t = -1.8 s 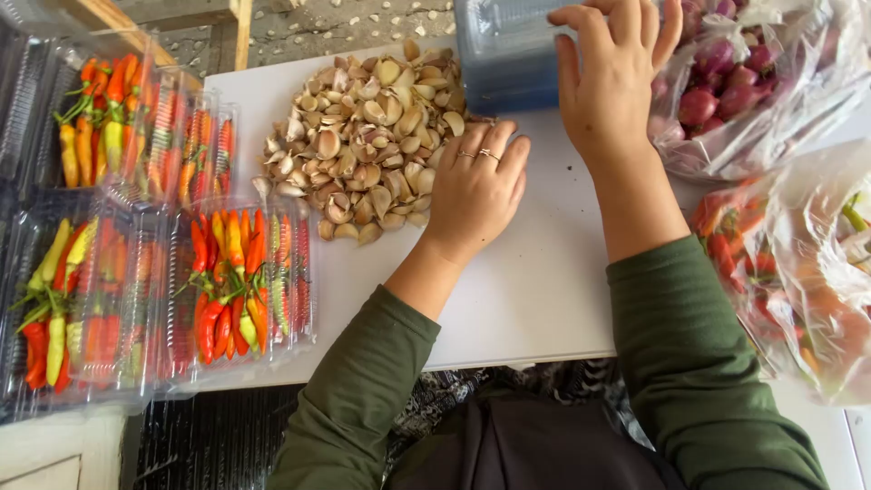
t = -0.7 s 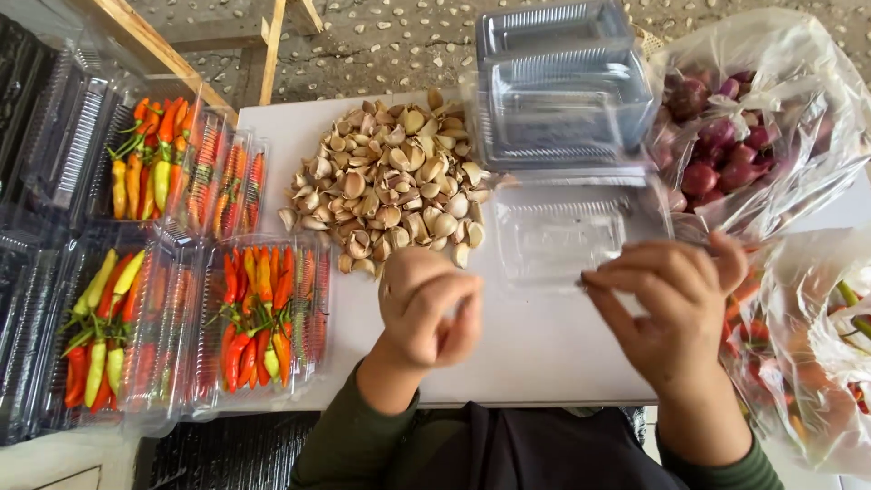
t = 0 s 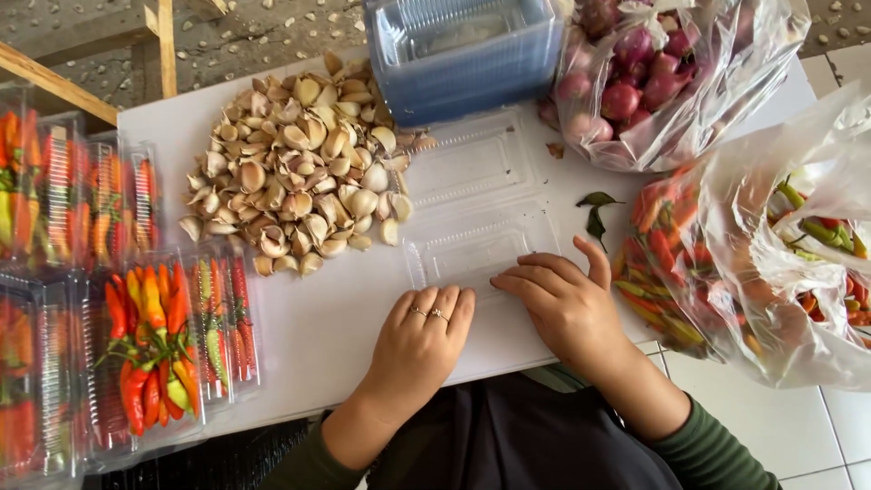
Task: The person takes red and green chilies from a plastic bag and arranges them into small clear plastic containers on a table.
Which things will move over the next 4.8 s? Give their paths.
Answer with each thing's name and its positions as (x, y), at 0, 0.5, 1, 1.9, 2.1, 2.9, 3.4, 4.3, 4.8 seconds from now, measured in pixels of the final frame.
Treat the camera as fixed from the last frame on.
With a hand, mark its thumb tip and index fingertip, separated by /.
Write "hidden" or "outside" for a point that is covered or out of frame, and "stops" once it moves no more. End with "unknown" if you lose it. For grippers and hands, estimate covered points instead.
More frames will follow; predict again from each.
plastic bag of chilies: (751, 252) (751, 252) (751, 252) (822, 255) (808, 258) (817, 254) (773, 191) (786, 240) (782, 211)
left hand: (459, 300)/(465, 295) (463, 293)/(465, 293) (466, 289)/(463, 296) (717, 331)/(767, 314) (713, 320)/(729, 314) (703, 286)/(703, 271) (683, 258)/(713, 202) (730, 362)/(713, 325) (696, 314)/(694, 238)
right hand: (524, 280)/(497, 281) (516, 280)/(504, 280) (525, 279)/(523, 277) (818, 341)/(798, 311) (837, 269)/(810, 222) (837, 362)/(811, 282) outside (826, 228)/(791, 199) (770, 259)/(683, 209)

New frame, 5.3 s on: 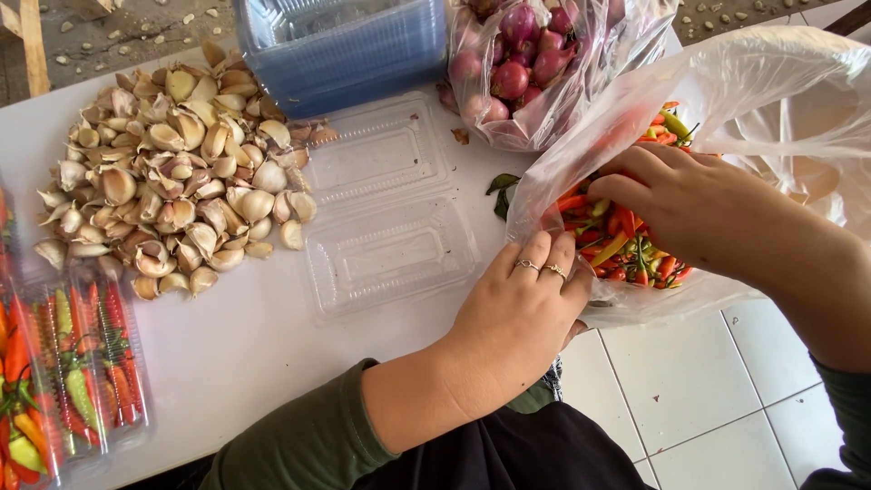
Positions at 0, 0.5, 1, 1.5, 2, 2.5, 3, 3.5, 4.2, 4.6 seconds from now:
clear plastic clamshell container: (382, 207) (382, 207) (382, 207) (382, 207) (382, 207) (382, 207) (398, 221) (399, 208) (411, 207) (404, 208)
plastic bag of chilies: (667, 184) (667, 187) (667, 189) (669, 192) (677, 189) (568, 243) stops
handful of mixed chilies: hidden (655, 188) (681, 179) (665, 176) (731, 161) (706, 141) (366, 189) (394, 233) (378, 172) (390, 172)
left hand: (578, 320)/(581, 268) (576, 300)/(580, 270) (570, 296)/(577, 268) (568, 297)/(581, 267) (609, 341)/(596, 272) (401, 247)/(398, 221) (286, 194)/(271, 197) (302, 195)/(268, 191) (290, 208)/(282, 191) (284, 195)/(275, 190)
right hand: (653, 208)/(597, 188) (676, 222)/(608, 187) (671, 211)/(646, 136) (664, 207)/(648, 135) (704, 200)/(703, 137) (689, 192)/(691, 118) (365, 236)/(309, 200) (389, 270)/(326, 247) (357, 210)/(331, 145) (387, 150)/(374, 103)

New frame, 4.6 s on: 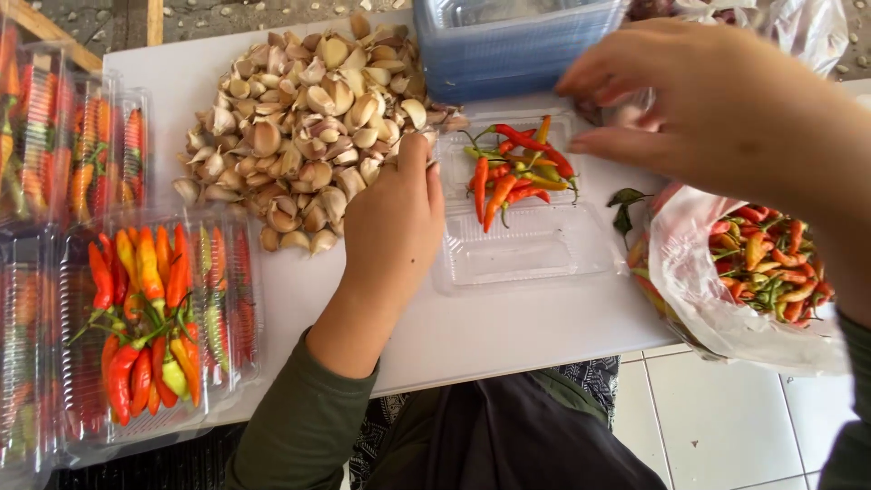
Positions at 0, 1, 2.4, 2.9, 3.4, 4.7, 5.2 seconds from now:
clear plastic clamshell container: (517, 204) (497, 207) (497, 207) (497, 207) (497, 207) (520, 207) (512, 217)
plastic bag of chilies: (751, 265) (830, 245) (794, 252) (812, 246) (769, 240) stops
small handful of mixed chilies: hidden (844, 193) (815, 190) (857, 189) outside (515, 173) hidden
left hand: (428, 172)/(423, 165) (776, 323)/(794, 239) (776, 231)/(773, 235) (786, 228)/(787, 243) (669, 207)/(655, 220) (494, 275)/(469, 239) (471, 299)/(436, 243)
right hand: (579, 143)/(570, 95) (866, 232)/(838, 161) (801, 206)/(813, 171) (855, 210)/(849, 178) outside (533, 180)/(525, 166) (517, 192)/(498, 177)

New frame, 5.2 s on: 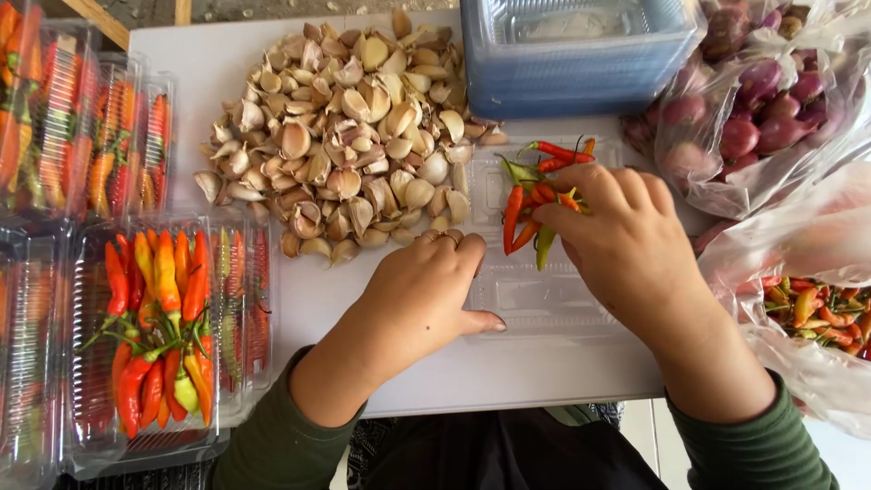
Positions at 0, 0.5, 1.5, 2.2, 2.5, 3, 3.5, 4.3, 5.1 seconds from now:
long light green chili: (544, 242) (556, 278) (563, 281) (514, 273) stops
orange chili: hidden (535, 228) (535, 228) (535, 228) (525, 239) (521, 300) (520, 282) (522, 284) (514, 295)
slim red chili: (513, 218) (513, 218) (513, 218) (513, 218) (513, 218) (513, 218) (513, 218) (513, 218) (575, 234)
left hand: (494, 332)/(464, 271) (502, 322)/(480, 273) (538, 290)/(520, 286) (471, 269)/(442, 276) (473, 285)/(443, 278) (476, 296)/(447, 288) (471, 295)/(435, 301) (469, 298)/(425, 307) (473, 301)/(463, 257)
right hand: (559, 230)/(540, 212) (583, 287)/(583, 262) (571, 287)/(574, 278) (555, 278)/(564, 259) (541, 234)/(530, 222) (534, 309)/(530, 298) (564, 295)/(574, 280) (543, 301)/(563, 281) (593, 234)/(613, 202)

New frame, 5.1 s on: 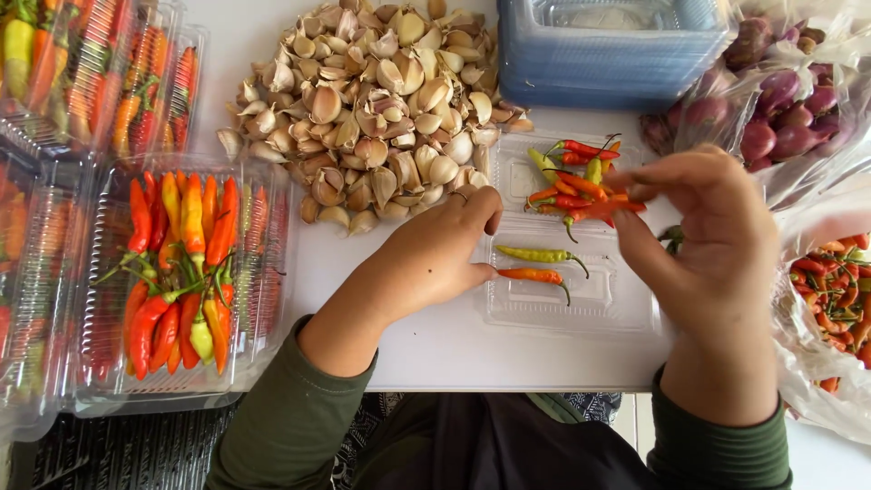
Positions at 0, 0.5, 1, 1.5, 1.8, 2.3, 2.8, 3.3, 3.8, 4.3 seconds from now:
orange chili: (531, 275) (510, 268) (516, 264) (523, 261) (525, 261) stops
slim red chili: (603, 210) (524, 293) (519, 286) (525, 278) stops
curved orange-red chili: hidden hidden (582, 185) (582, 185) (582, 185) (584, 187) (549, 293) (523, 295) stops
short curved red chili: hidden (585, 213) (585, 213) (585, 213) (585, 213) (585, 213) (585, 213) (585, 213) (585, 209) (571, 271)
left hand: (488, 279)/(484, 233) (484, 270)/(485, 260) (480, 269)/(482, 263) (481, 269)/(496, 272) (481, 270)/(498, 274) (485, 272)/(489, 271) stops
right hand: (621, 211)/(646, 177) (542, 287)/(518, 264) (537, 293)/(543, 281) (533, 294)/(542, 275) (545, 294)/(546, 277) (597, 210)/(615, 179) (582, 309)/(578, 297) (559, 293)/(553, 287) (584, 237)/(557, 218) (598, 262)/(610, 264)

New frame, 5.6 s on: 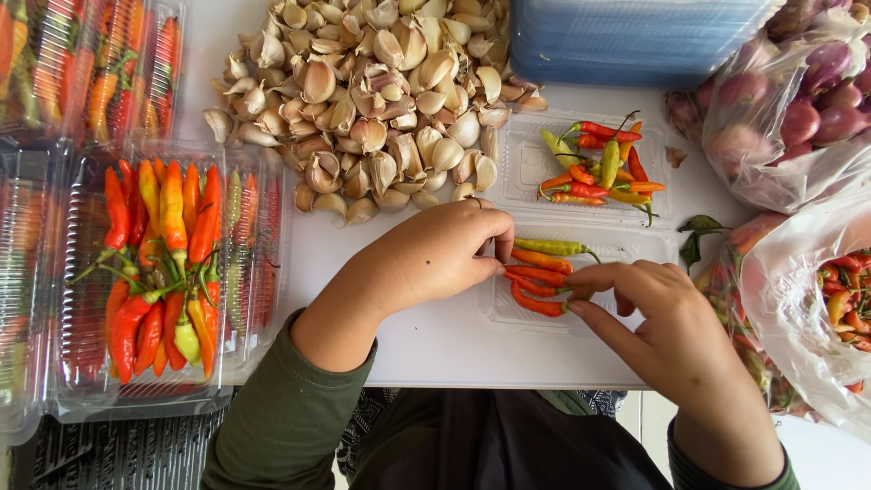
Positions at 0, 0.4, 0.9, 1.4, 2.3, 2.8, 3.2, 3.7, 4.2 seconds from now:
short light green chili: (610, 163) (610, 163) (610, 163) (610, 163) (610, 162) (624, 249) stops
slim yellow chili: (629, 197) (629, 197) (629, 197) (629, 197) (629, 197) (629, 197) (629, 197) (620, 185) (633, 242)
right hand: (575, 308)/(570, 284) (577, 307)/(569, 290) (599, 302)/(568, 297) (581, 295)/(560, 296) (607, 172)/(643, 126) (628, 253)/(633, 242) (617, 260)/(628, 239) (636, 198)/(647, 189) (671, 254)/(681, 248)

